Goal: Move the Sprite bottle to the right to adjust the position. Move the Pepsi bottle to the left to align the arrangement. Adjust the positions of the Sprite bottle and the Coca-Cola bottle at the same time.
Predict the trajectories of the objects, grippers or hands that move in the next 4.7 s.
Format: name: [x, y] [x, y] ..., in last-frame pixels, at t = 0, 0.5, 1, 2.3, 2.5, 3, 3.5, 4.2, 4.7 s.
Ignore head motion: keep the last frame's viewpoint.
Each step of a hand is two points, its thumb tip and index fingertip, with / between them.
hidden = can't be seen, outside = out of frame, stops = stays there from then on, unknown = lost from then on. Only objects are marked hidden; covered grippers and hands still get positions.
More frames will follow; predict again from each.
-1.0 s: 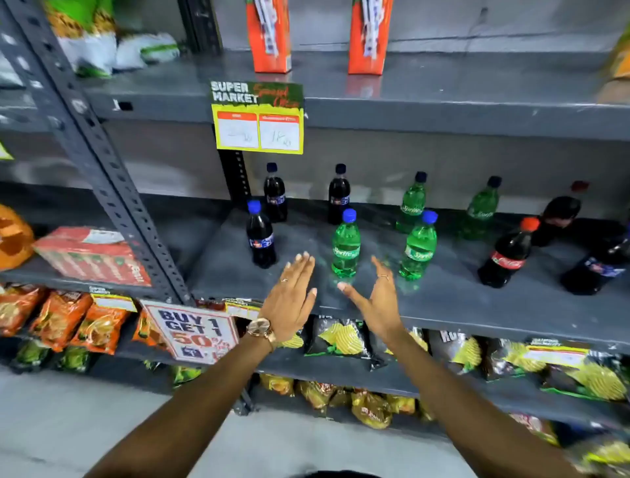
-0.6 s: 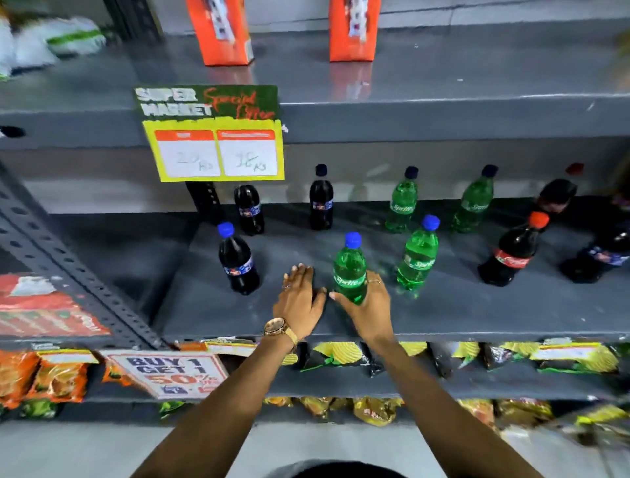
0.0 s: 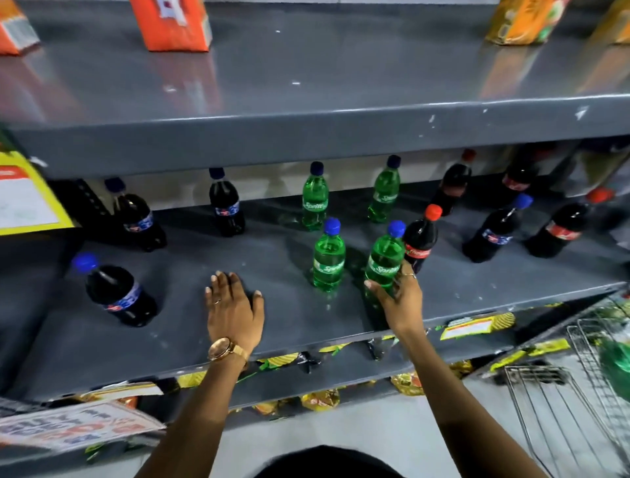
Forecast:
green Sprite bottle: [385, 259] [377, 251] [377, 251] [377, 251] [377, 251] [377, 251] [397, 254] [424, 246] [421, 245]
Pepsi bottle with blue cap: [495, 232] [495, 232] [494, 244] [239, 275] [238, 275] stops
Coca-Cola bottle with red cap: [419, 240] [419, 240] [419, 240] [419, 240] [419, 240] [419, 240] [470, 252] [497, 231] [493, 232]
left hand: [256, 294]/[229, 277] [256, 291]/[229, 273] [257, 292]/[231, 273] [211, 317]/[200, 288] [215, 314]/[200, 288] [374, 333]/[348, 296] [413, 278]/[387, 265] [446, 265]/[413, 257] [444, 263]/[409, 258]
right hand: [368, 284]/[386, 260] [451, 270]/[469, 273] [469, 263]/[489, 257] [226, 300]/[246, 275] [226, 300]/[245, 272] [394, 288]/[421, 278] [446, 276]/[464, 255] [476, 255]/[488, 241] [470, 257]/[485, 242]

